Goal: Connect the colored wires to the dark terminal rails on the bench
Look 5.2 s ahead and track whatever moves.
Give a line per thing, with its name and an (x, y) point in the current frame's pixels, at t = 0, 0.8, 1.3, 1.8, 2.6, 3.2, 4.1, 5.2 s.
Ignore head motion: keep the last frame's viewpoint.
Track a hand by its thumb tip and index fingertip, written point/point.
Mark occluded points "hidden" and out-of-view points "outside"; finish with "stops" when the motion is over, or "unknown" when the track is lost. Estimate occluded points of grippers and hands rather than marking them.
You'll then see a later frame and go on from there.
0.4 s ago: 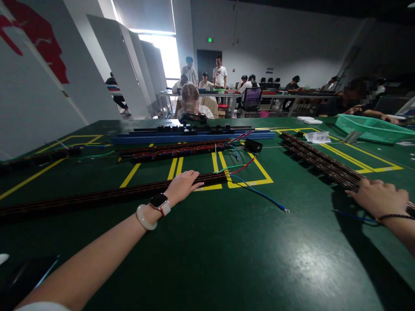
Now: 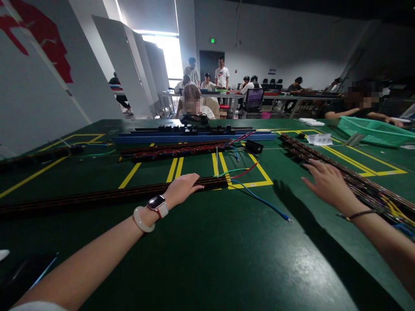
long dark terminal rail with white zip tie: (120, 195) (75, 216) (76, 216) (70, 216) stops
green wire with yellow end: (236, 170) (203, 198) (209, 200) (214, 202) (213, 201) (215, 201) (213, 203) (200, 183)
red wire: (248, 171) (227, 192) (213, 206) (217, 207) (215, 206) (236, 209) (221, 209) (225, 223)
blue wire with ring terminal: (261, 200) (252, 251) (253, 246) (255, 243) (252, 235) (254, 231) (253, 245) (231, 253)
left hand: (203, 188)/(200, 181) (169, 216)/(173, 200) (176, 214)/(174, 200) (227, 211)/(237, 230) (220, 207)/(228, 211) (220, 207)/(233, 214) (219, 210)/(223, 209) (217, 209)/(221, 217)
right hand: (303, 178)/(303, 167) (215, 213)/(212, 196) (217, 222)/(222, 208) (221, 216)/(226, 219) (218, 204)/(219, 211) (227, 207)/(228, 212) (228, 214)/(223, 213) (205, 176)/(208, 175)

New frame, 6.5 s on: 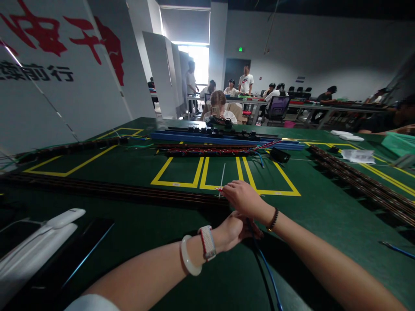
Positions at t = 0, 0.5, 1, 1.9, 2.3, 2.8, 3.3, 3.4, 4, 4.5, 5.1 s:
green wire with yellow end: (240, 193) (240, 193) (240, 193) (240, 193) (240, 193) (233, 194) (235, 197) (236, 198) (238, 200) (240, 202) (242, 202)
red wire: (244, 200) (241, 195) (241, 195) (241, 195) (241, 195) (238, 204) (240, 204) (241, 204) (246, 208) (238, 207) (240, 207)
blue wire with ring terminal: (265, 261) (267, 260) (264, 266) (258, 259) (258, 271) (258, 271) (281, 250) (282, 250) (292, 243) (305, 234) (302, 237)
left hand: (250, 217)/(259, 220) (246, 210)/(253, 218) (250, 213)/(253, 223) (247, 216)/(238, 228) unknown
right hand: (221, 194)/(226, 198) (255, 189)/(247, 190) (258, 197)/(254, 194) (263, 192)/(259, 187) (235, 235)/(221, 223) (234, 214)/(237, 194) (242, 217)/(243, 199) (242, 214)/(247, 204) (247, 215)/(255, 224) (256, 216)/(253, 216) (261, 211)/(264, 215)

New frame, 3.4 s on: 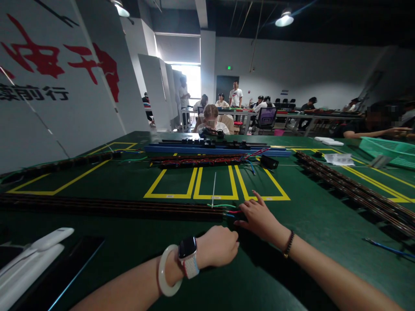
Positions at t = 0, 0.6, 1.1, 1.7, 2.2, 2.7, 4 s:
green wire with yellow end: (229, 206) (230, 207) (232, 209) (234, 209) (236, 206) (234, 198) (231, 201)
red wire: (234, 212) (239, 214) (231, 214) (232, 214) (253, 221) (249, 225) (246, 220)
blue wire with ring terminal: (267, 251) (275, 242) (284, 232) (281, 235) (278, 237) (271, 249) (268, 249)
left hand: (243, 241)/(235, 249) (241, 218)/(250, 231) (244, 213)/(251, 220) (246, 213)/(251, 220) (245, 212)/(252, 215) (243, 212)/(250, 220) (240, 210)/(249, 222)
right hand: (235, 221)/(239, 211) (239, 221)/(247, 230) (248, 222)/(245, 223) (251, 216)/(255, 220) (249, 216)/(259, 225) (249, 198)/(247, 198) (261, 237)/(250, 226)

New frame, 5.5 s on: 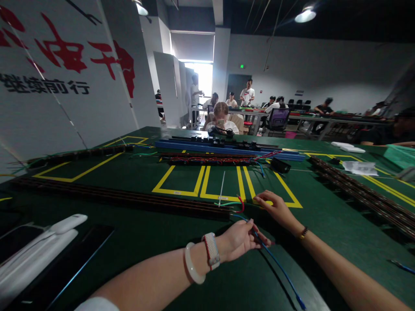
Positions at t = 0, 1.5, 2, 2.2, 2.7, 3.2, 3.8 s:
red wire: (243, 204) (243, 204) (243, 204) (243, 204) (239, 213) stops
blue wire with ring terminal: (274, 257) (228, 262) (261, 257) (264, 261) (270, 267) (275, 259) (277, 254)
left hand: (251, 219)/(257, 228) (250, 226)/(245, 242) unknown
right hand: (256, 198)/(254, 200) (252, 206)/(248, 205) (258, 222)/(251, 218) (237, 234)/(225, 221) (241, 221)/(242, 211) (241, 224)/(245, 223) (241, 223)/(239, 203)

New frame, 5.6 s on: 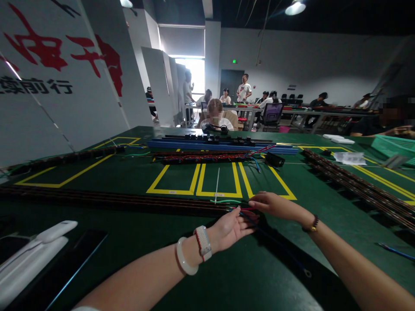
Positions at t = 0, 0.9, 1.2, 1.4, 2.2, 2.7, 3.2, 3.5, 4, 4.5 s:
red wire: (248, 213) (250, 213) (252, 215) (258, 220) hidden hidden (249, 219) (256, 225) (249, 224) (248, 220)
blue wire with ring terminal: (276, 241) (270, 242) (270, 242) (271, 244) (287, 238) (276, 248) (276, 251) (269, 249) (262, 259) (268, 257)
left hand: (240, 206)/(253, 212) (242, 208)/(255, 216) (243, 207)/(253, 215) (244, 208)/(251, 215) (245, 211)/(248, 217) (246, 212)/(251, 218) (248, 211)/(251, 217) (247, 210)/(253, 219) (245, 210)/(250, 221) (244, 209)/(249, 219)
right hand: (250, 205)/(251, 208) (250, 214)/(248, 216) (250, 217)/(247, 216) (247, 218)/(250, 223) (248, 222)/(243, 219) (251, 224)/(257, 227) (257, 230)/(257, 230) (257, 199)/(259, 201) (252, 197)/(253, 198) (256, 239)/(245, 224)

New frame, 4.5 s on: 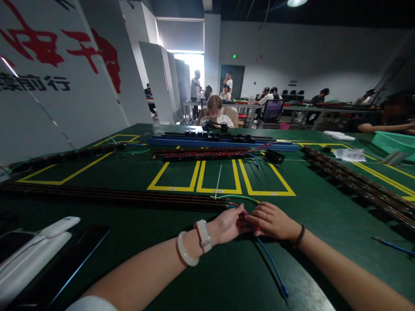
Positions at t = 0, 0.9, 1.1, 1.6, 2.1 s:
red wire: (246, 215) (215, 192) (230, 190) (240, 192) (240, 192)
blue wire with ring terminal: (266, 251) (264, 253) (262, 249) (235, 255) (213, 254)
left hand: (243, 204)/(248, 214) (247, 212)/(258, 217) (247, 212)/(258, 220) (242, 216)/(245, 227) (240, 225)/(236, 234)
right hand: (255, 234)/(244, 219) (217, 193)/(222, 199) (231, 197)/(230, 197) (253, 205)/(250, 201) (252, 209)/(247, 207)

